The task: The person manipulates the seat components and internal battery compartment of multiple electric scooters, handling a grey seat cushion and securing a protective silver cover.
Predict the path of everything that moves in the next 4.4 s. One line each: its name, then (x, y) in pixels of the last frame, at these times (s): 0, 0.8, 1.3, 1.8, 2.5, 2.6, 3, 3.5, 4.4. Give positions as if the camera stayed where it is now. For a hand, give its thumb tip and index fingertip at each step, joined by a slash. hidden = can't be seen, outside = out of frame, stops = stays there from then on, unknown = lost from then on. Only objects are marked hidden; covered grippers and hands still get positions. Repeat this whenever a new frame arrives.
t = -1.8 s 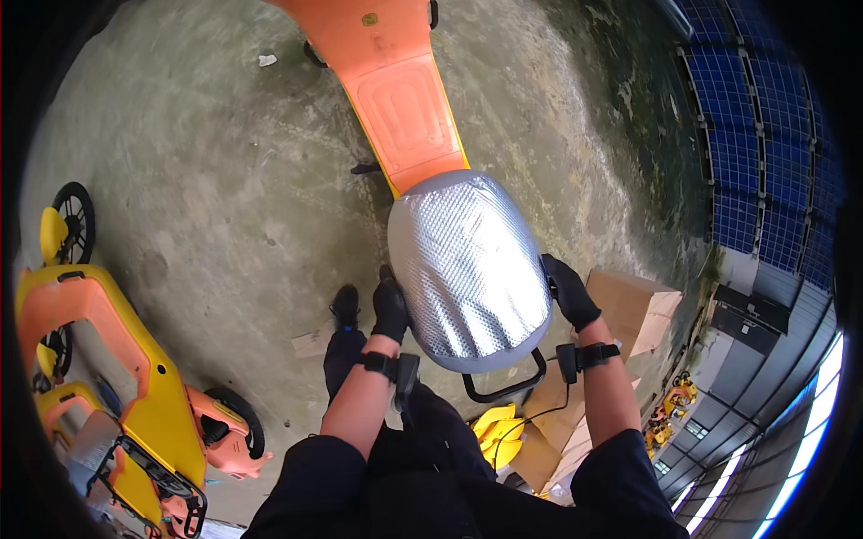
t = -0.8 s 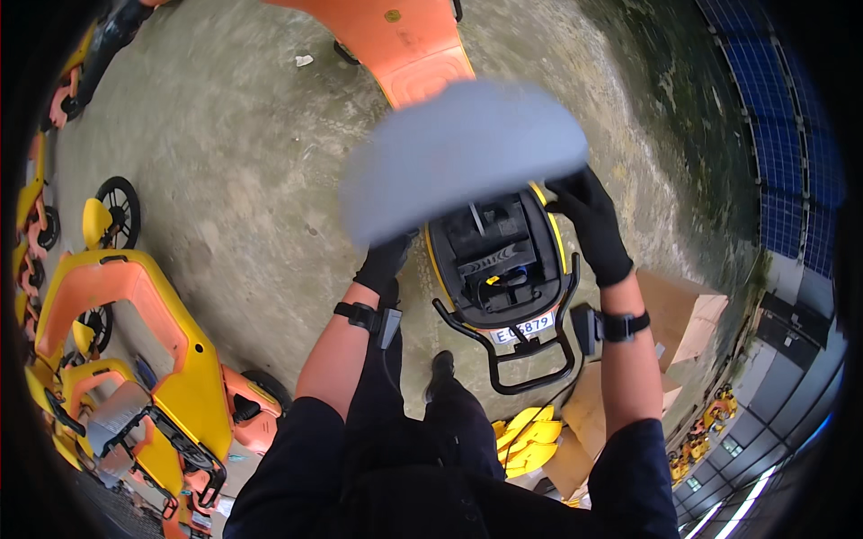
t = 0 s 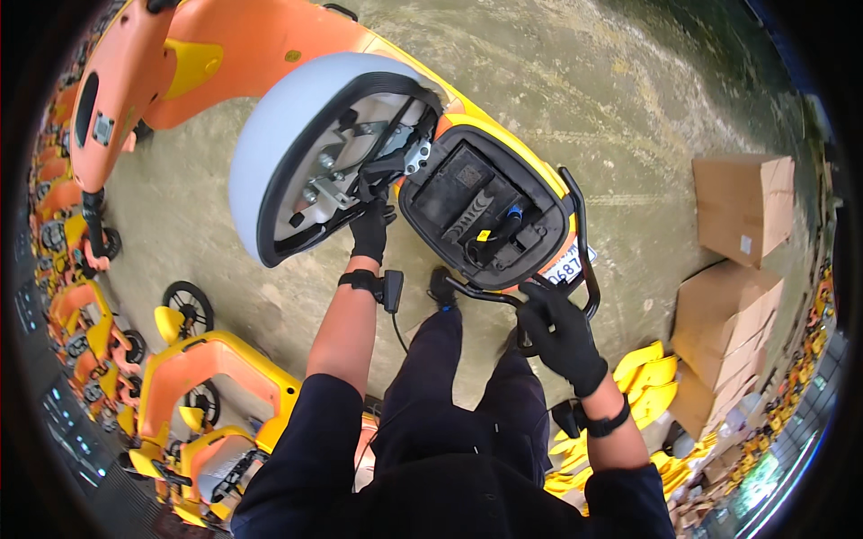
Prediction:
scooter seat with fitted silver cover: (334, 158) (395, 164) (395, 164) (395, 164) (395, 164) (395, 164) hidden hidden hidden
left hand: (379, 194)/(382, 193) (401, 329)/(385, 335) (629, 305)/(625, 300) (620, 428)/(620, 423) (536, 488)/(537, 486) (534, 487)/(534, 485) (518, 512)/(519, 509) (542, 500)/(540, 496) (564, 478)/(569, 469)
right hand: (526, 319)/(526, 289) (530, 446)/(535, 444) (541, 436)/(542, 436) (452, 427)/(448, 424) (449, 460)/(445, 463) (439, 463)/(442, 461) (432, 477)/(429, 476) (410, 498)/(407, 493) (480, 519)/(481, 517)

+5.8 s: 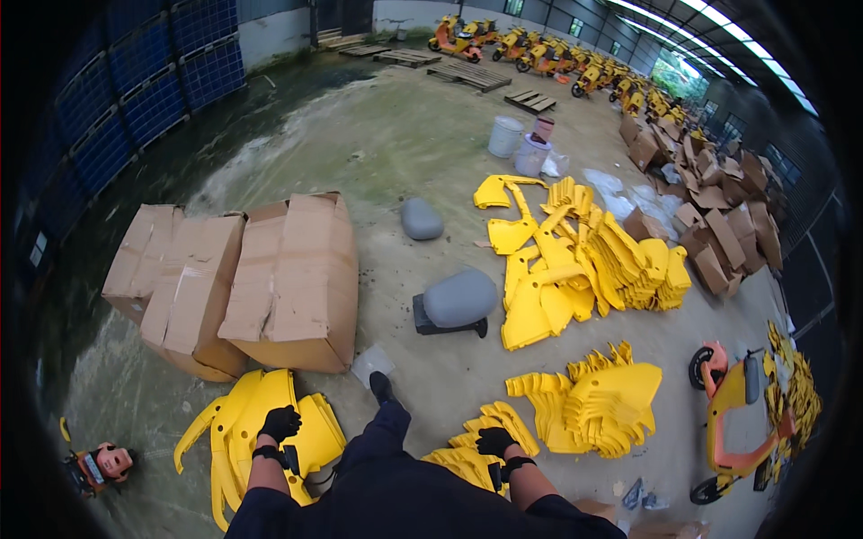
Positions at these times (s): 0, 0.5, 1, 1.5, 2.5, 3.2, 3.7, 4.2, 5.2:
left hand: (291, 406)/(298, 417) (317, 279)/(322, 275) (269, 272)/(269, 270) (309, 179)/(304, 183) (350, 121)/(349, 122) (409, 76)/(408, 79) (416, 86)/(416, 86) (493, 47)/(496, 49) (527, 44)/(528, 46)
right hand: (483, 430)/(476, 433) (472, 353)/(470, 359) (450, 238)/(452, 242) (429, 184)/(430, 191) (437, 119)/(440, 119) (460, 117)/(461, 118) (484, 88)/(484, 90) (510, 98)/(510, 98) (522, 45)/(521, 47)

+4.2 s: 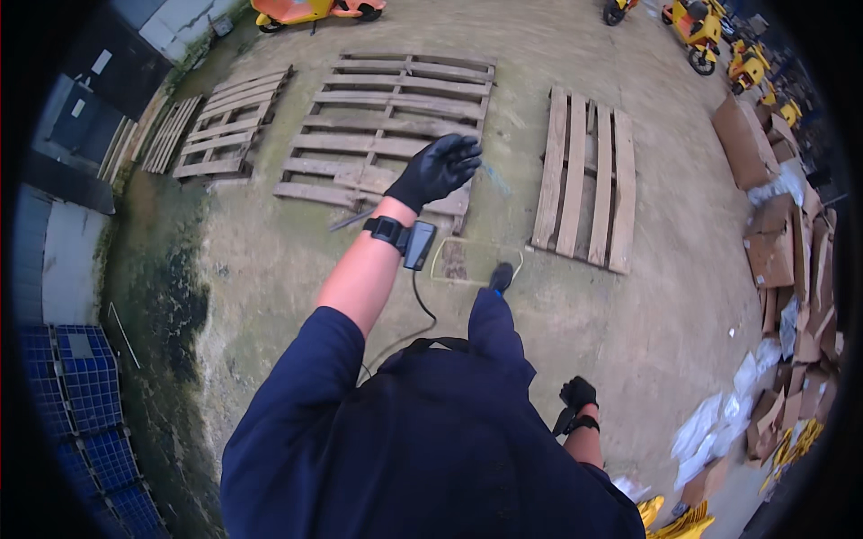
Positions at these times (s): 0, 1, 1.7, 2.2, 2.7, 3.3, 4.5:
left hand: (450, 137)/(470, 141) outside outside outside outside outside outside/(277, 0)
right hand: (570, 380)/(568, 384) outside/(540, 5) outside outside outside outside outside

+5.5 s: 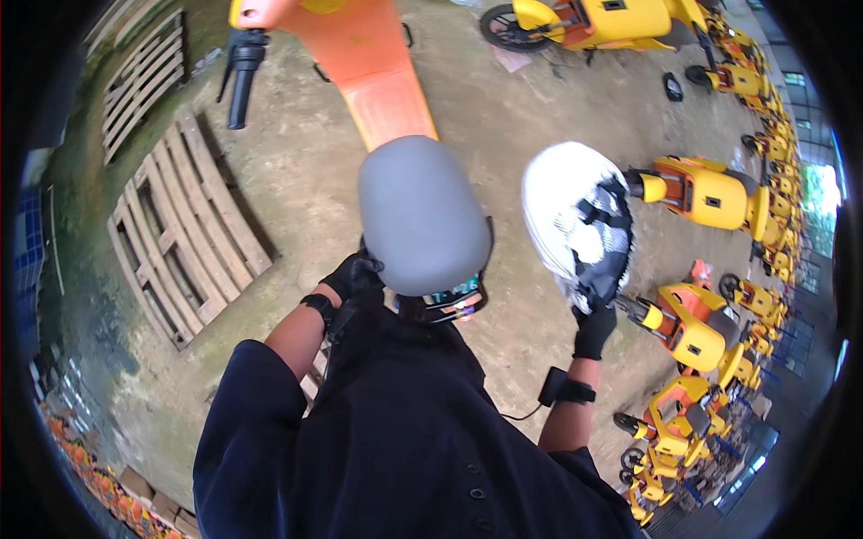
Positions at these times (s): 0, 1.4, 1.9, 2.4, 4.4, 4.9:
bare grey scooter seat: (422, 216) hidden (582, 405) stops
silver seat cover with white lining and black straps: (580, 222) (501, 290) (551, 319) (533, 328) (539, 300) (520, 319)
left hand: (374, 268)/(385, 250) (467, 195)/(492, 174) (520, 224)/(539, 174) (499, 180)/(512, 179) (539, 215)/(530, 217) (484, 156)/(478, 162)
right hand: (596, 296)/(599, 289) (546, 244)/(538, 232) (578, 237)/(566, 211) (571, 257)/(551, 239) (534, 273)/(562, 226) (558, 296)/(544, 275)

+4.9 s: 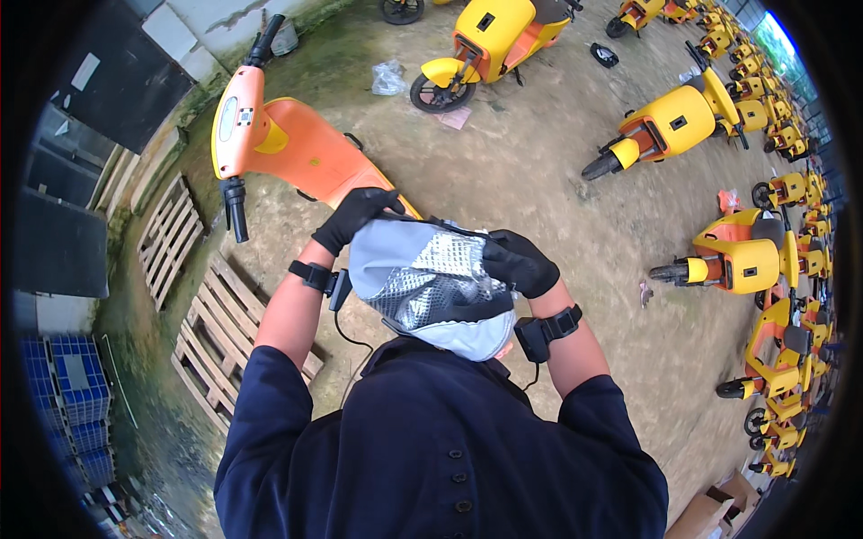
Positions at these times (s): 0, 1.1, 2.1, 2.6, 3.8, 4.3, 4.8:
silver seat cover with white lining and black straps: (433, 284) (443, 255) (459, 260) (470, 238) (447, 286) (473, 291) (518, 269)
left hand: (395, 195)/(400, 203) (421, 237)/(420, 214) (476, 225)/(492, 183) (453, 195)/(455, 198) (432, 186)/(436, 194) (447, 226)/(456, 217) (493, 256)/(504, 207)
right hand: (486, 264)/(471, 255) (515, 230)/(516, 202) (512, 232)/(489, 194) (492, 243)/(545, 206) (497, 282)/(476, 252) (520, 274)/(507, 241) (564, 232)/(552, 202)

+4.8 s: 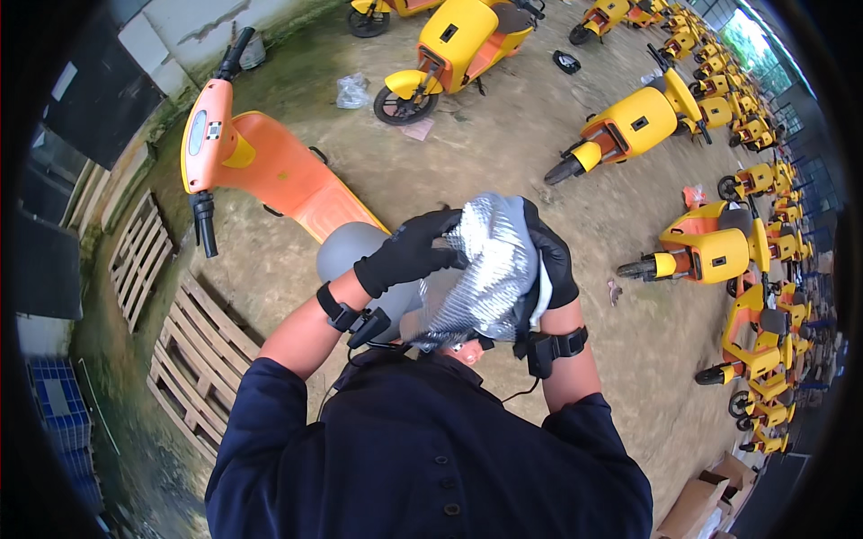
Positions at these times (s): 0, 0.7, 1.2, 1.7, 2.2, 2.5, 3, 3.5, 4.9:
silver seat cover with white lining and black straps: (483, 271) (432, 220) (428, 231) (417, 233) (422, 228) (425, 224) (434, 234) (414, 253) (379, 283)
left hand: (457, 259)/(465, 212) (342, 198)/(343, 187) (331, 187)/(336, 178) (330, 165)/(342, 173) (318, 171)/(332, 175) (343, 175)/(345, 192) (366, 209)/(382, 191) (366, 223)/(381, 205) (381, 271)/(372, 259)
right hand: (526, 231)/(512, 203) (551, 234)/(534, 242) (533, 218)/(508, 219) (482, 252)/(469, 247) (539, 224)/(520, 202) (509, 223)/(478, 210) (517, 245)/(489, 231) (507, 250)/(477, 242) (460, 230)/(469, 207)

